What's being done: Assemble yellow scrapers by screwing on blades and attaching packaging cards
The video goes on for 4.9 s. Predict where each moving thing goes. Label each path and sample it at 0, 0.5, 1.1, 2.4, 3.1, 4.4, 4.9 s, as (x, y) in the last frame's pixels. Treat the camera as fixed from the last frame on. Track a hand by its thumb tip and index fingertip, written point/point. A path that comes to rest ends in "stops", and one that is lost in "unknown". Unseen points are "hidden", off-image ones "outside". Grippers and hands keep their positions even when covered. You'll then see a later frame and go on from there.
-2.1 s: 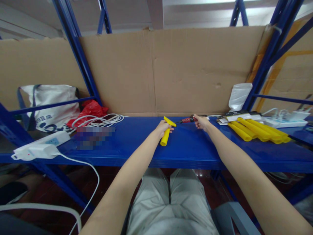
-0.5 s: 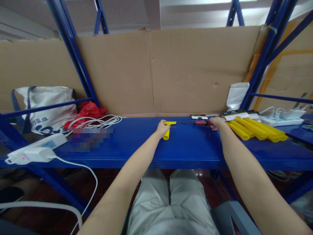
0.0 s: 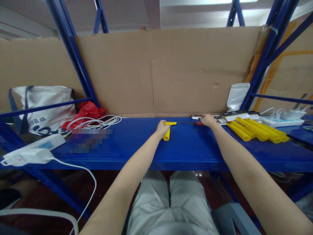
black and white packaging card: (198, 117) (198, 117) (177, 121) hidden (174, 121) (177, 122) (176, 117)
left hand: (169, 127)/(167, 121) (169, 127)/(167, 121) (169, 130)/(169, 123) (165, 130)/(167, 123) (166, 130)/(167, 123) (167, 124)/(167, 123) (170, 122)/(168, 114)
right hand: (201, 118)/(201, 118) (187, 116)/(190, 118) (177, 121)/(174, 119) unknown

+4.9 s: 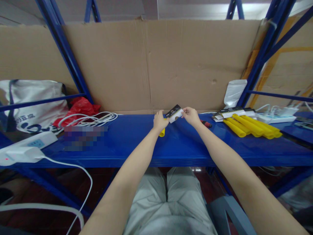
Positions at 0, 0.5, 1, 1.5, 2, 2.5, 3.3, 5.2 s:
yellow T-shaped scraper: (162, 131) (162, 131) (162, 131) (162, 131) (162, 131) (162, 131) (161, 130) (163, 118)
black and white packaging card: (174, 114) (171, 115) (169, 115) (167, 117) (169, 115) (171, 117) (175, 116) (166, 115)
left hand: (168, 119)/(165, 111) (172, 117)/(171, 110) (163, 116)/(159, 111) (163, 118)/(158, 114) (163, 120)/(164, 119) (166, 125)/(161, 120) (165, 127)/(163, 123) (155, 115)/(146, 113)
right hand: (182, 112)/(180, 112) (172, 113)/(168, 109) (177, 117)/(175, 117) (176, 119)/(176, 122) (178, 118)/(176, 120) (180, 123)/(179, 124) (182, 118)/(182, 120) (176, 115)/(177, 117)

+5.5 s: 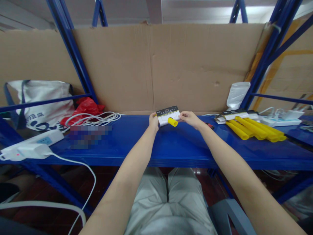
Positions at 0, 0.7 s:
left hand: (160, 115)/(157, 111) (162, 107)/(169, 109)

